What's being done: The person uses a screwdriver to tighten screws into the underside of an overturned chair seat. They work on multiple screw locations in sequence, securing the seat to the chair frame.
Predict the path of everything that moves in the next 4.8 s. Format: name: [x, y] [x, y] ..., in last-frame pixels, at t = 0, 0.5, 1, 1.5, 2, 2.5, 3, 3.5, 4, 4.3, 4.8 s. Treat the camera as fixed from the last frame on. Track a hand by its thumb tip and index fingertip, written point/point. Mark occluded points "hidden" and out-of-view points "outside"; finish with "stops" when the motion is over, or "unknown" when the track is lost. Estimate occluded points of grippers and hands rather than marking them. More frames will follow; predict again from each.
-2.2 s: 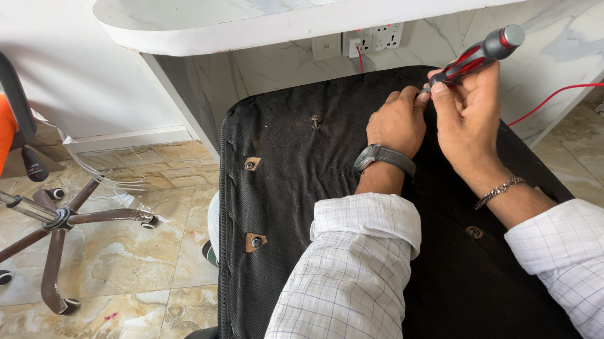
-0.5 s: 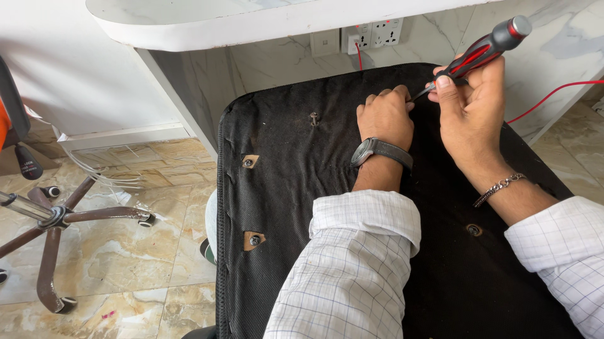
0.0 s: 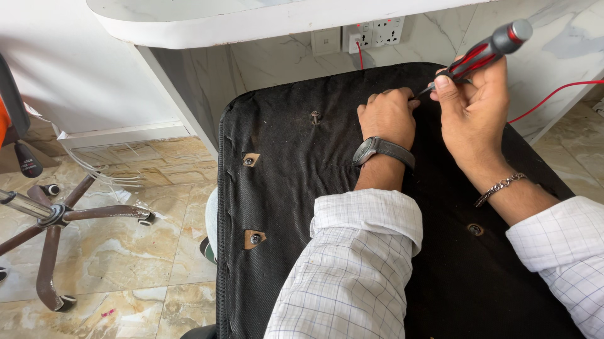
left hand: [415, 101]/[410, 103] [410, 106]/[407, 109] [416, 102]/[411, 106] [415, 101]/[412, 108] [419, 99]/[415, 103] [417, 97]/[410, 102] [420, 99]/[408, 104] [417, 99]/[408, 105] [424, 94]/[424, 94] [427, 90]/[424, 96] [424, 90]/[419, 97]
right hand: [442, 76]/[462, 64] [439, 79]/[453, 57] [439, 79]/[459, 73] [439, 81]/[458, 62] [444, 81]/[464, 61] [440, 82]/[458, 63] [440, 79]/[461, 61] [437, 84]/[454, 65] [433, 84]/[450, 65] [439, 82]/[448, 62] [441, 84]/[449, 56]

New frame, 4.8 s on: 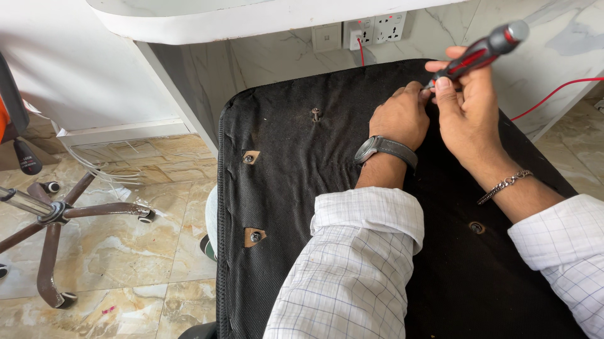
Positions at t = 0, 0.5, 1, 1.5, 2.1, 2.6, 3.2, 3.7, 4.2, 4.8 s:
red and black screwdriver: [467, 60] [452, 49] [446, 39] [417, 44] [445, 44] [411, 50] [416, 43] [424, 44] [402, 47] [409, 44]
left hand: [425, 88]/[420, 95] [420, 90]/[416, 94] [400, 73]/[390, 69] [414, 74]/[408, 73] [414, 80]/[405, 82] [415, 78]/[407, 88] [411, 79]/[408, 82] [415, 79]/[412, 75] [409, 80]/[402, 78] [410, 74]/[403, 72]
right hand: [442, 82]/[451, 54] [434, 75]/[425, 73] [413, 79]/[406, 89] [406, 85]/[404, 93] [405, 88]/[403, 91] [398, 88]/[401, 91] [403, 84]/[408, 90] [408, 85]/[410, 92] [404, 90]/[402, 91] [404, 86]/[402, 96]

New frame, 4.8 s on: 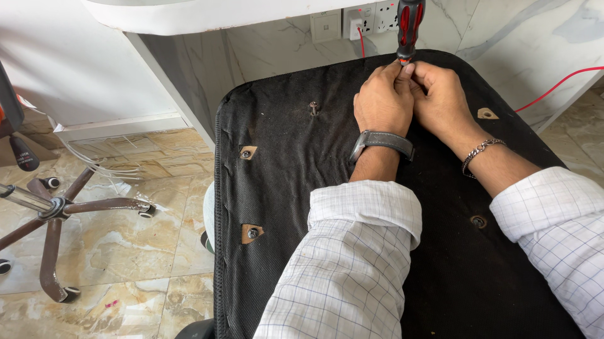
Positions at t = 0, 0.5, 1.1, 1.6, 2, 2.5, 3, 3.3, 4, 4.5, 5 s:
red and black screwdriver: [408, 34] [412, 33] [457, 43] [478, 62] [470, 59] [463, 64] [457, 72] [469, 55] [469, 54] [474, 63] [463, 60]
left hand: [409, 65]/[402, 63] [410, 71]/[406, 69] [426, 73]/[427, 64] [431, 90]/[426, 88] [416, 94]/[412, 100] [406, 102]/[406, 100] [412, 95]/[418, 87] [422, 89]/[419, 92] [415, 99]/[414, 94] [418, 97]/[418, 93] [418, 95]/[419, 88]
right hand: [403, 78]/[401, 88] [404, 77]/[408, 81] [411, 83]/[418, 90] [459, 66]/[473, 52] [449, 63]/[463, 52] [436, 80]/[457, 56] [431, 78]/[450, 64] [447, 73]/[474, 53] [442, 75]/[463, 47] [440, 72]/[454, 66] [435, 79]/[453, 64]

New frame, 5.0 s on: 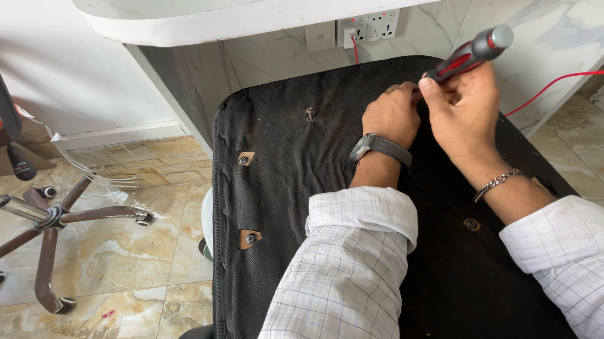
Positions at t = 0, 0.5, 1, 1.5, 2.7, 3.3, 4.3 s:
red and black screwdriver: [455, 64] [452, 64] [456, 63] [454, 59] [416, 36] [443, 42] [459, 54]
left hand: [412, 98]/[413, 91] [413, 97]/[413, 90] [413, 99]/[416, 83] [418, 89]/[417, 76] [401, 88]/[401, 94] [406, 85]/[408, 87] [416, 92]/[413, 90]
right hand: [428, 82]/[446, 68] [426, 82]/[443, 66] [428, 82]/[444, 62] [429, 81]/[438, 59] [399, 74]/[397, 78] [409, 68]/[418, 60] [434, 57]/[434, 56]

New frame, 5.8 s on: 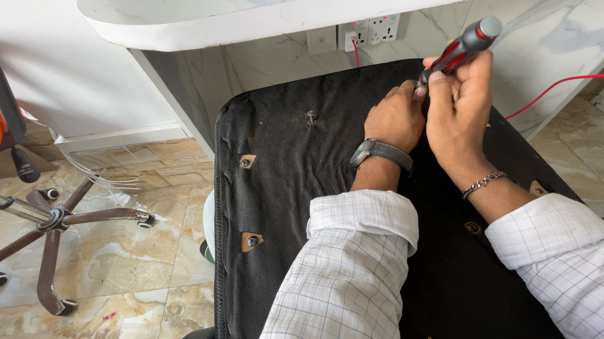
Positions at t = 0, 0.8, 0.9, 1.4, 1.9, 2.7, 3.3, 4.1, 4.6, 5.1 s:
red and black screwdriver: [452, 57] [465, 56] [463, 60] [454, 58] [452, 63] [445, 58] [445, 57] [442, 56] [449, 59] [460, 63]
left hand: [421, 87]/[414, 93] [425, 87]/[409, 99] [425, 89]/[409, 99] [423, 88]/[417, 86] [424, 95]/[419, 89] [419, 91]/[413, 97] [416, 95]/[413, 94] stops
right hand: [435, 74]/[450, 56] [445, 71]/[460, 58] [450, 75]/[457, 57] [429, 70]/[450, 61] [422, 71]/[442, 64] [422, 81]/[440, 55] [422, 77]/[437, 61] [422, 80]/[429, 67] [420, 84]/[434, 60] [425, 76]/[438, 67]

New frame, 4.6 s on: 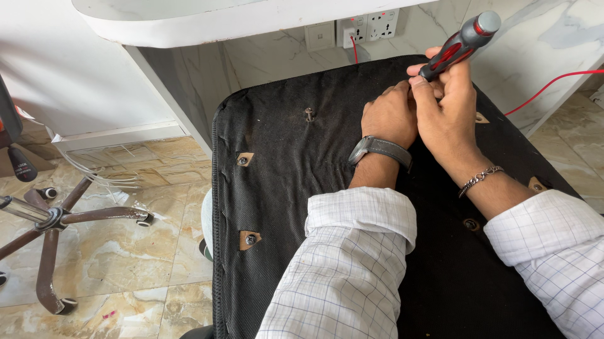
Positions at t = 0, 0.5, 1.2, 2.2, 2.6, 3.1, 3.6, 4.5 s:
red and black screwdriver: [447, 56] [458, 59] [441, 55] [458, 54] [461, 65] [471, 63] [480, 61] [523, 110]
left hand: [417, 94]/[410, 93] [416, 96]/[411, 89] [412, 97]/[408, 95] [428, 193]/[406, 163] [446, 193]/[424, 177] [412, 166]/[410, 153] [448, 206]/[427, 168] [486, 192]/[464, 155]
right hand: [418, 81]/[432, 57] [423, 73]/[436, 64] [424, 80]/[424, 60] [436, 73]/[438, 61] [435, 75]/[439, 67] [443, 70]/[450, 64] [457, 68]/[458, 64] [502, 104]/[505, 112]

